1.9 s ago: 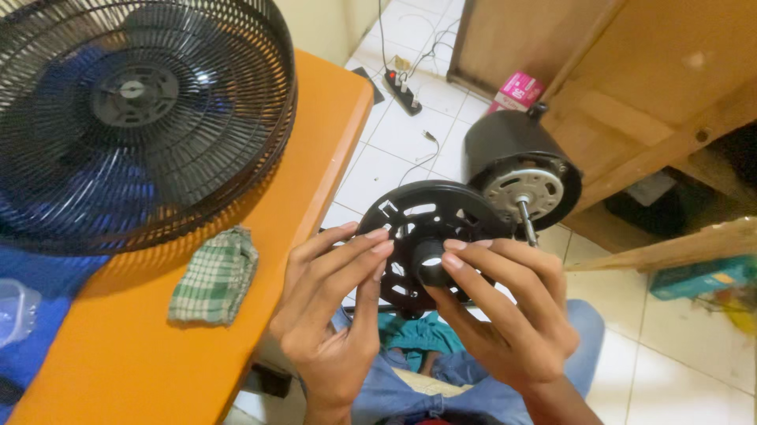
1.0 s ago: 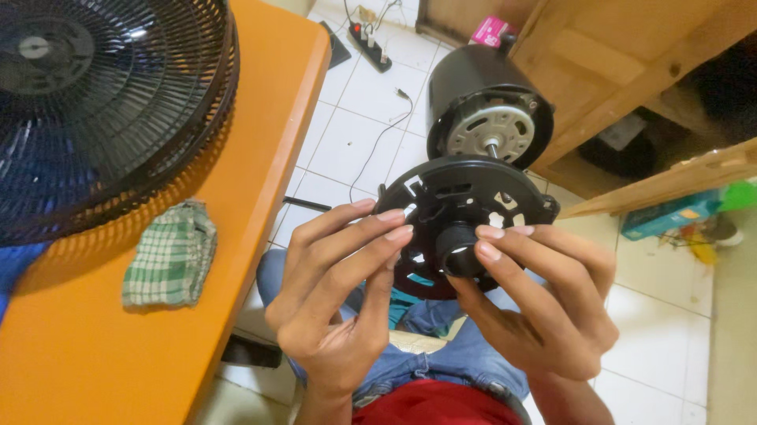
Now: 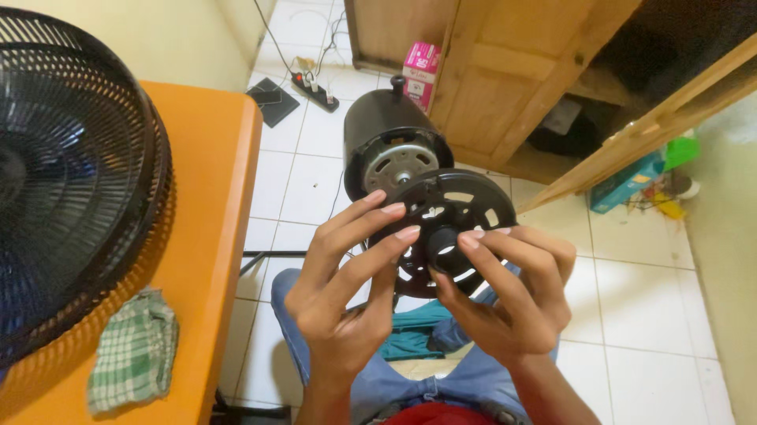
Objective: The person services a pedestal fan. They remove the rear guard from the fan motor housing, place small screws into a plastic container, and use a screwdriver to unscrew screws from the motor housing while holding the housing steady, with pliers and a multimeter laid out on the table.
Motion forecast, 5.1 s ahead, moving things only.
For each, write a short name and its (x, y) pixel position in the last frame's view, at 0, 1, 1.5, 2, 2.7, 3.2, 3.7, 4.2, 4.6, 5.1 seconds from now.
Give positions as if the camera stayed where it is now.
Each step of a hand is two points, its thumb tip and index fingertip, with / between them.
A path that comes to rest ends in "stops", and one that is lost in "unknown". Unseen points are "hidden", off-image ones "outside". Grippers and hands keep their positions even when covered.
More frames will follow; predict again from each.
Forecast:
round black slotted motor cover: (447, 234) (424, 213) (419, 208) (409, 193) (406, 184) (408, 180) (404, 176) stops
left hand: (398, 246)/(408, 228) (374, 226)/(367, 195) (379, 221)/(369, 190) (371, 203)/(363, 170) (370, 187)/(363, 156) (371, 178)/(368, 149) (367, 173)/(329, 129) (391, 193)/(354, 121) (389, 201)/(360, 119) (360, 190)/(357, 117)
right hand: (444, 259)/(467, 238) (417, 238)/(449, 218) (409, 236)/(446, 214) (434, 232)/(459, 217) (452, 191)/(464, 172) (457, 185)/(466, 170) (455, 183)/(464, 168) (451, 186)/(462, 168) (450, 190)/(462, 169) (423, 205)/(456, 168)

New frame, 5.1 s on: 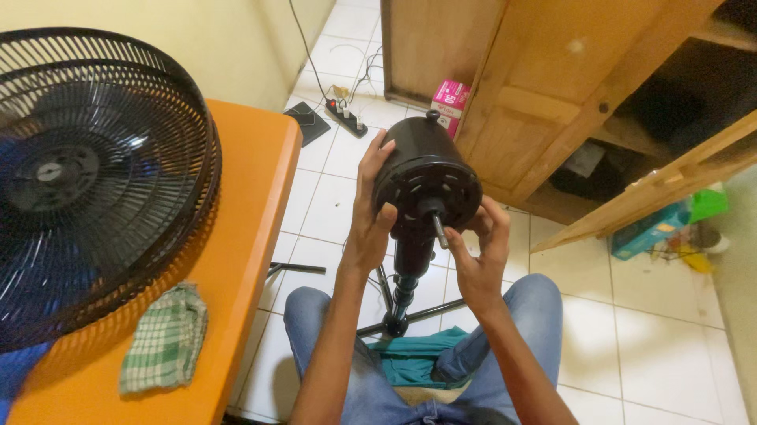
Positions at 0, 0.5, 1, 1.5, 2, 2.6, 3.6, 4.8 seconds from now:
left hand: (387, 208)/(390, 143) (398, 224)/(379, 143) (438, 248)/(366, 155) (407, 242)/(390, 227) (406, 240)/(390, 228) (401, 235)/(391, 228) (405, 229)/(396, 216) (395, 173)/(410, 142)
right hand: (443, 229)/(477, 197) (445, 228)/(480, 192) (446, 228)/(467, 213) (452, 236)/(459, 229) (457, 237)/(460, 231) (455, 234)/(460, 223) (449, 223)/(466, 175) (484, 193)/(463, 148)

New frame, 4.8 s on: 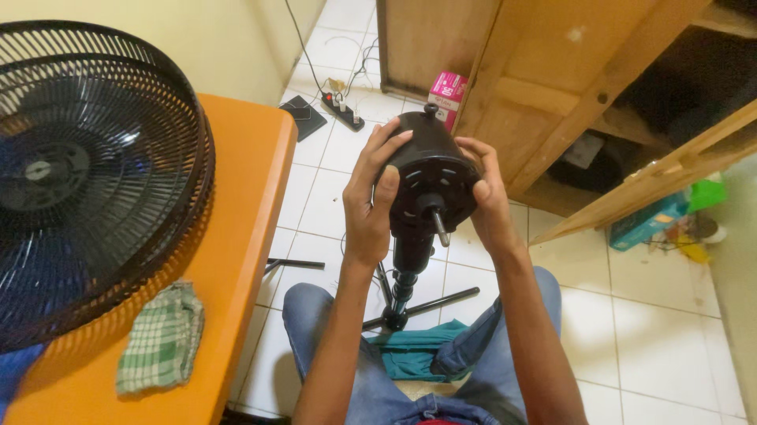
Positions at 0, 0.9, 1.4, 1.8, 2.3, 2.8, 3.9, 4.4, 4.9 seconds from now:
left hand: (392, 167)/(407, 135) (391, 167)/(407, 135) (406, 176)/(406, 138) (405, 174)/(411, 139) (403, 176)/(409, 139) (405, 217)/(374, 169) (427, 239)/(366, 169) (425, 237)/(371, 143) (427, 238)/(372, 144)
right hand: (482, 186)/(461, 140) (483, 176)/(462, 137) (485, 176)/(465, 140) (488, 178)/(468, 139) (488, 179)/(467, 139) (466, 216)/(463, 173) (446, 240)/(461, 178) (434, 234)/(435, 174) (431, 232)/(436, 176)

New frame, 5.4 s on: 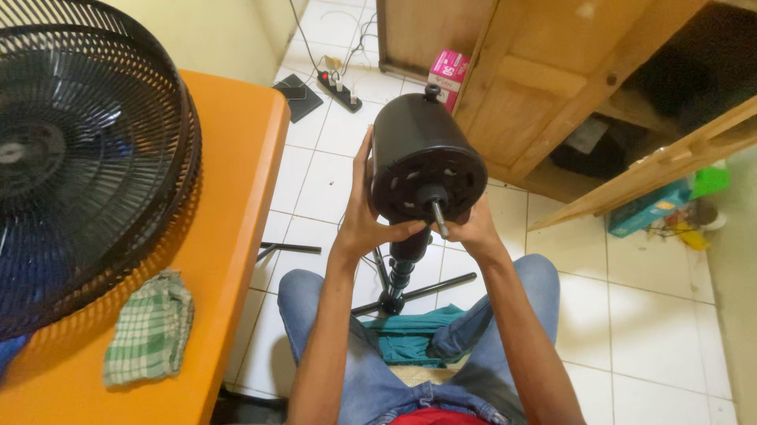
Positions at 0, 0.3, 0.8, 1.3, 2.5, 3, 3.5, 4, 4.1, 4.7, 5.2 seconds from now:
round black slotted motor cover: (432, 188) (432, 188) (432, 188) (439, 191) (448, 186) (431, 190) (431, 186) stops
left hand: (423, 227)/(369, 128) (427, 227)/(369, 129) (421, 237)/(366, 133) (412, 236)/(368, 140) (413, 227)/(378, 156) (412, 230)/(390, 159) (412, 221)/(402, 171) (413, 220)/(396, 167) (414, 221)/(396, 170) (399, 210)/(401, 183) (401, 221)/(397, 178)
right hand: (426, 222)/(431, 167) (428, 220)/(431, 164) (420, 216)/(427, 166) (410, 237)/(414, 185) (424, 225)/(421, 174) (431, 222)/(437, 175) (427, 214)/(433, 192) (425, 210)/(433, 184) (426, 208)/(432, 189) (430, 214)/(436, 193) (435, 218)/(437, 203)

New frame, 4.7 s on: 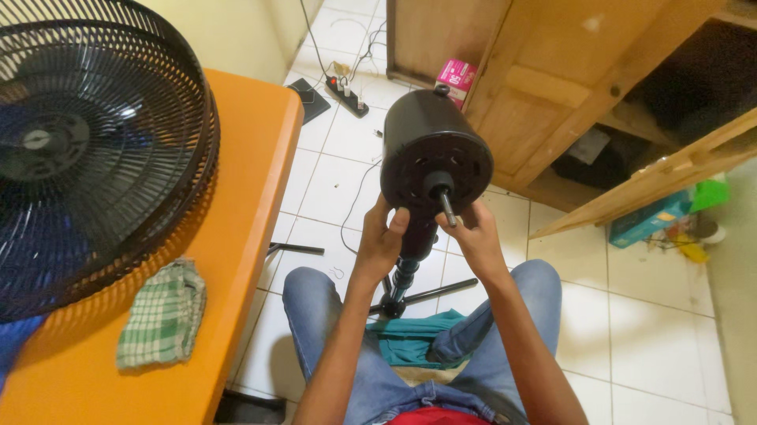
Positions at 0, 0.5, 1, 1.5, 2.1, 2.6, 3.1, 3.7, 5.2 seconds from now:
black fan motor housing on stand: (432, 132) (433, 139) (439, 153) stops
small clear plastic container with screws: hidden hidden hidden outside outside outside outside outside (104, 348)
left hand: (407, 208)/(409, 183) (409, 218)/(405, 178) (400, 237)/(377, 173) (347, 275)/(321, 182) (227, 340)/(189, 252) (137, 381)/(70, 338) (62, 412)/(8, 403) (67, 413)/(22, 400) (185, 375)/(175, 358)
right hand: (437, 214)/(442, 194) (441, 218)/(443, 204) (479, 231)/(517, 171) (466, 270)/(542, 198) (334, 272)/(366, 193) (226, 303)/(218, 232) (126, 355)/(74, 346) (93, 370)/(35, 366) (213, 338)/(189, 330)

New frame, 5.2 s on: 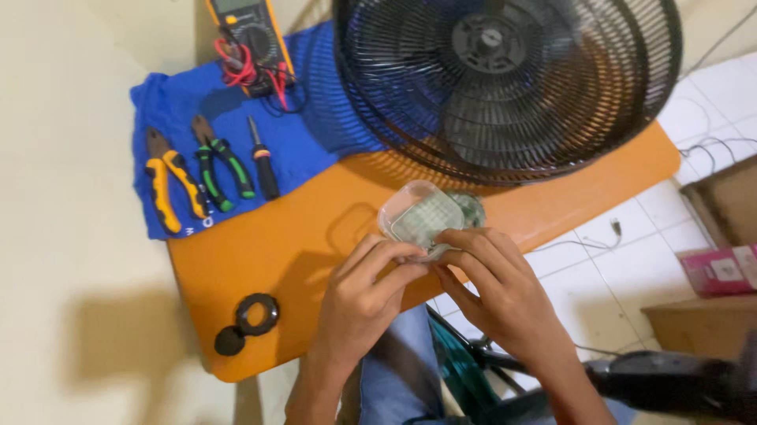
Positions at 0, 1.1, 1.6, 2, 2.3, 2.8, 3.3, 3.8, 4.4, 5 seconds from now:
small clear plastic container with screws: (421, 221) (515, 248) (455, 240) (420, 229) (419, 229) (419, 236) (423, 243) (428, 249) stops
green and white checked cloth: (440, 222) (420, 218) (345, 221) (314, 226) stops
left hand: (405, 275)/(420, 263) (447, 256)/(456, 225) (385, 254)/(385, 218) (375, 253)/(358, 211) (436, 275)/(389, 203) (431, 279)/(406, 205) (447, 288)/(403, 208) (436, 287)/(405, 209) (429, 283)/(409, 205) (428, 283)/(409, 207)
right hand: (439, 273)/(445, 257) (518, 295)/(510, 275) (464, 276)/(457, 259) (444, 266)/(429, 249) (462, 260)/(447, 239) (448, 247)/(442, 226) (457, 256)/(431, 219) (449, 239)/(438, 225) (435, 250)/(423, 225) (430, 248)/(425, 232)

